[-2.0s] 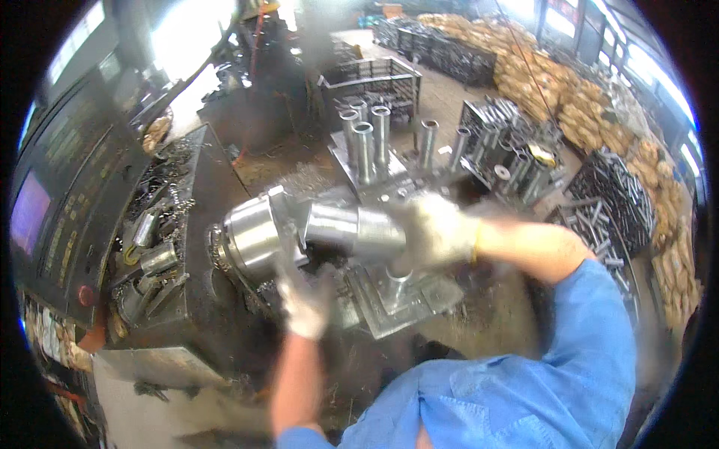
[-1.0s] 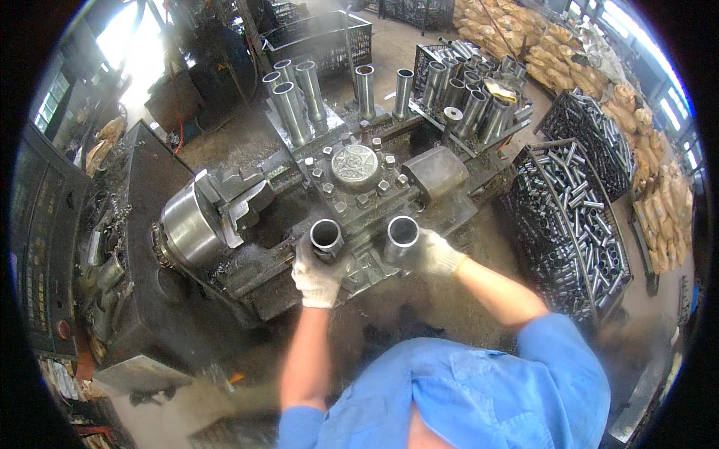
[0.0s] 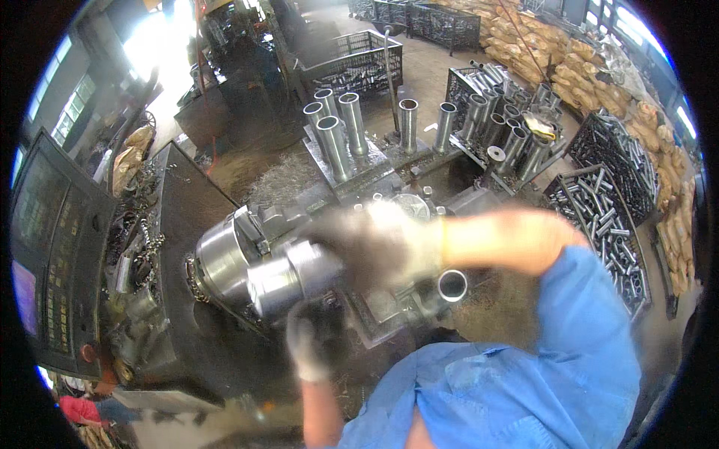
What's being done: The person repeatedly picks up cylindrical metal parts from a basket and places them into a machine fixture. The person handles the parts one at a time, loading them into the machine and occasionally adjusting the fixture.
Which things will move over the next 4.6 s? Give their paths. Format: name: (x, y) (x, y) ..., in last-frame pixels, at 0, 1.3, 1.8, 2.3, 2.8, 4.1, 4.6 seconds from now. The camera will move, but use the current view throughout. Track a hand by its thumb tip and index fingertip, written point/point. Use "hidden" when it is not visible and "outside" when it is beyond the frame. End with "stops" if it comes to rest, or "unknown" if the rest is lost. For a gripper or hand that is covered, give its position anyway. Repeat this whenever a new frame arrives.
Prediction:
flared steel tube: (445, 291) (445, 291) (445, 291) (418, 322) outside hidden hidden
flared steel tube: (294, 278) (307, 216) (307, 216) (307, 216) hidden hidden hidden
left hand: (309, 323)/(303, 302) (138, 358)/(112, 351) (173, 360)/(153, 349) (418, 423)/(406, 424) outside unknown
right hand: (351, 275)/(310, 234) (422, 216)/(414, 192) (492, 282)/(487, 261) (421, 339)/(414, 320) outside unknown

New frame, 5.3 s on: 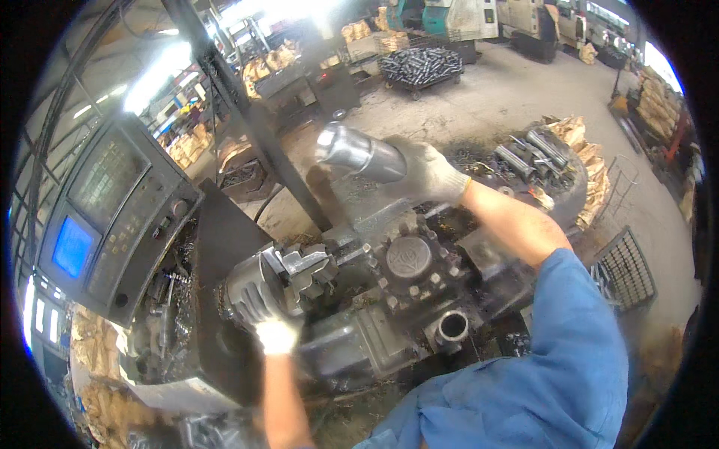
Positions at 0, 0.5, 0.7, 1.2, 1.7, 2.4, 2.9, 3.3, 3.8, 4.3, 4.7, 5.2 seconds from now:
flared steel tube: (448, 332) (448, 332) (448, 332) (451, 327) (334, 380) (333, 233) (340, 251) (325, 257) (325, 257) hidden hidden hidden
flared steel tube: (362, 154) (365, 364) (387, 354) hidden hidden hidden hidden hidden hidden hidden hidden hidden
split metal clamping sleeve: (352, 149) (364, 360) (371, 363) (361, 371) (331, 373) (332, 236) hidden hidden hidden hidden hidden hidden
left hand: (297, 302)/(260, 278) (360, 348)/(372, 342) (364, 351)/(377, 342) (328, 355)/(360, 348) (318, 361)/(339, 353) (325, 377)/(327, 368) (279, 431)/(281, 424) (281, 431)/(275, 426) (182, 254)/(151, 235) (340, 410)/(333, 406) outside outside
right hand: (385, 194)/(384, 154) (379, 393)/(372, 381) (412, 387)/(412, 366) (458, 332)/(461, 310) (382, 351)/(389, 329) (363, 218)/(340, 208) (372, 263)/(371, 248) (334, 250)/(323, 227) (376, 388)/(366, 378) (369, 413)/(361, 408) outside outside

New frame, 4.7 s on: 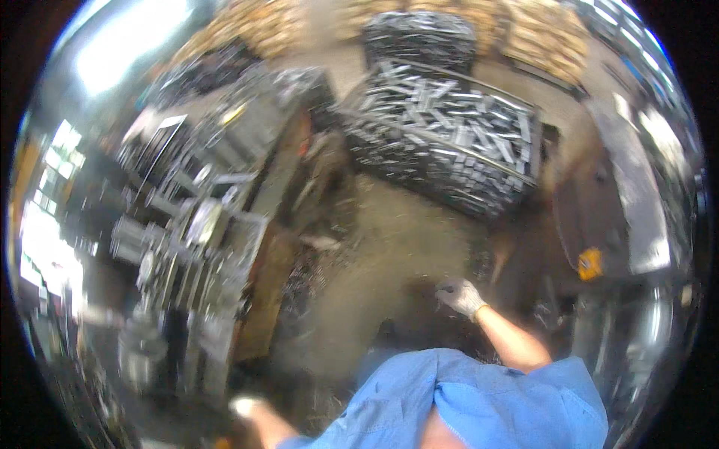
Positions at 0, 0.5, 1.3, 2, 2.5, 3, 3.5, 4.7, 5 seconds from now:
flared steel tube: hidden hidden hidden hidden (486, 123) (336, 186) (173, 334) (168, 308) (168, 308)
flared steel tube: hidden hidden hidden hidden (493, 120) (337, 187) (180, 183) (136, 229) (136, 229)
left hand: (258, 372)/(260, 375) (306, 339)/(308, 343) (382, 234)/(382, 237) (396, 215)/(393, 223) (402, 220)/(399, 227) (349, 208)/(323, 192) (193, 329)/(183, 334) (131, 326)/(113, 315) (135, 328)/(118, 316)
right hand: (435, 296)/(437, 290) (382, 293)/(385, 287) (485, 153)/(492, 148) (507, 134)/(508, 129) (496, 125)/(495, 126) (354, 180)/(349, 189) (181, 192)/(181, 185) (164, 287)/(167, 284) (138, 258)/(140, 258)

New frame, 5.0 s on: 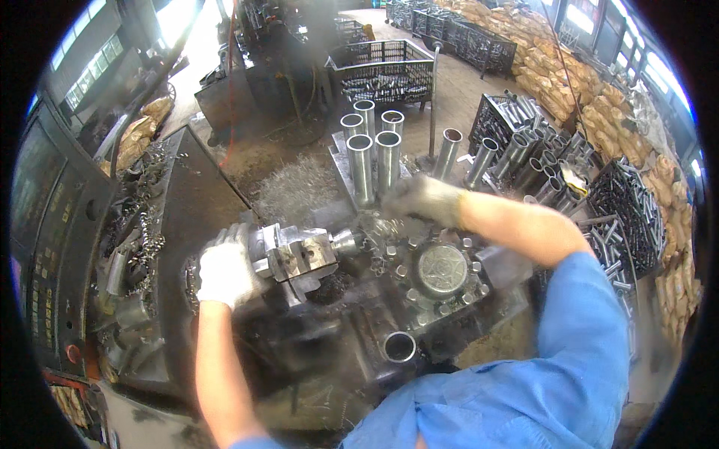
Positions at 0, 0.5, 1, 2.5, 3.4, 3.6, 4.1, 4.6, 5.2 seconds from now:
flared steel tube: (337, 244) (337, 244) (337, 244) (360, 286) (444, 369) (464, 341) stops
flared steel tube: (398, 348) (398, 348) (398, 348) (398, 348) (398, 348) (391, 338) (311, 391) (379, 376) (348, 227)
split metal clamping sleeve: hidden hidden hidden (329, 259) (405, 377) (405, 377) (374, 359) (370, 363) (342, 232)
left hand: (266, 272)/(246, 229) (271, 288)/(246, 245) (293, 318)/(265, 282) (297, 314)/(256, 287) (378, 378)/(346, 353) (390, 335)/(365, 311) (262, 376)/(286, 358) (325, 363)/(363, 338) (303, 357)/(294, 347)
right hand: (385, 220)/(378, 215) (376, 291)/(367, 271) (311, 185)/(292, 184) (417, 275)/(408, 236) (427, 374)/(422, 356) (442, 347)/(444, 341) (377, 357)/(374, 350) (364, 394)/(361, 353) (381, 221)/(370, 207)

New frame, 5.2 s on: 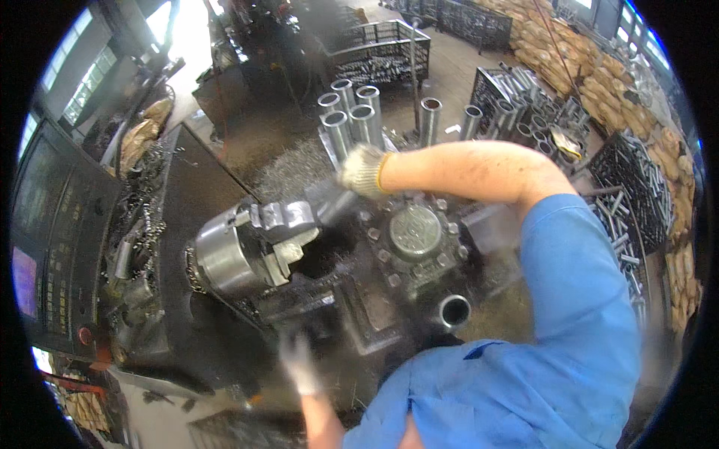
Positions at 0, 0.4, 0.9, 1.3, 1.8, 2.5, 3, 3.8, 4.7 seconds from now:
flared steel tube: (448, 314) (448, 314) (448, 314) (448, 314) (448, 314) outside outside hidden hidden
flared steel tube: (330, 202) (321, 210) (312, 216) (312, 216) (312, 216) hidden hidden hidden hidden
left hand: (300, 334)/(293, 325) (270, 404)/(260, 402) (240, 406)/(243, 396) (106, 306)/(77, 299) (292, 395)/(289, 392) outside outside outside unknown
right hand: (365, 195)/(355, 182) (338, 236)/(324, 208) (343, 200)/(336, 173) (467, 251)/(464, 228) (490, 299)/(487, 274) outside outside unknown

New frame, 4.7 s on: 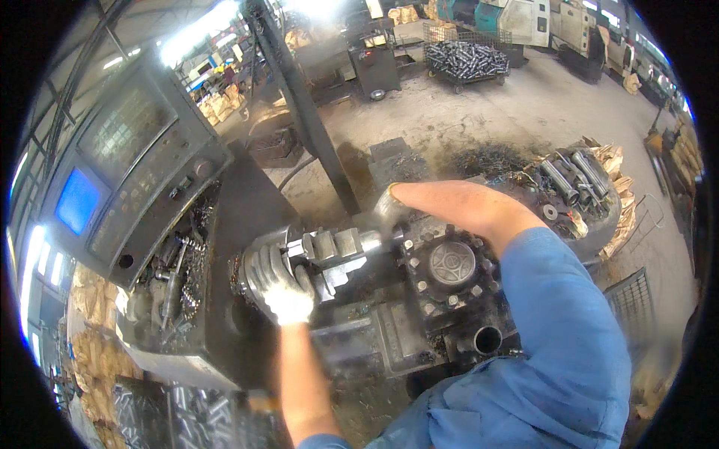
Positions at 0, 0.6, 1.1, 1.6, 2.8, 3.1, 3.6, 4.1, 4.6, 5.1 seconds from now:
flared steel tube: (359, 242) (407, 159) (386, 362) (539, 373) hidden hidden hidden hidden hidden hidden
flared steel tube: (480, 341) (480, 341) (480, 341) (480, 341) (391, 369) (365, 321) (359, 268) (373, 242) (373, 241) (352, 264)
split metal clamping sleeve: hidden (394, 155) (382, 350) (374, 376) (387, 347) (356, 309) (343, 265) hidden hidden hidden
left hand: (299, 269)/(276, 249) (301, 269)/(277, 248) (391, 343)/(392, 336) (349, 358)/(376, 354) (356, 341)/(383, 326) (337, 316)/(365, 295) (418, 312)/(419, 296) (306, 394)/(313, 388) (283, 408)/(283, 403) (257, 407)/(241, 406)
right hand: (377, 256)/(370, 240) (424, 196)/(429, 156) (412, 386)/(406, 357) (554, 394)/(559, 381) (377, 373)/(386, 340) (378, 354)/(389, 313) (402, 281)/(367, 228) (405, 258)/(385, 231) (407, 257)/(393, 236) (384, 311)/(367, 291)

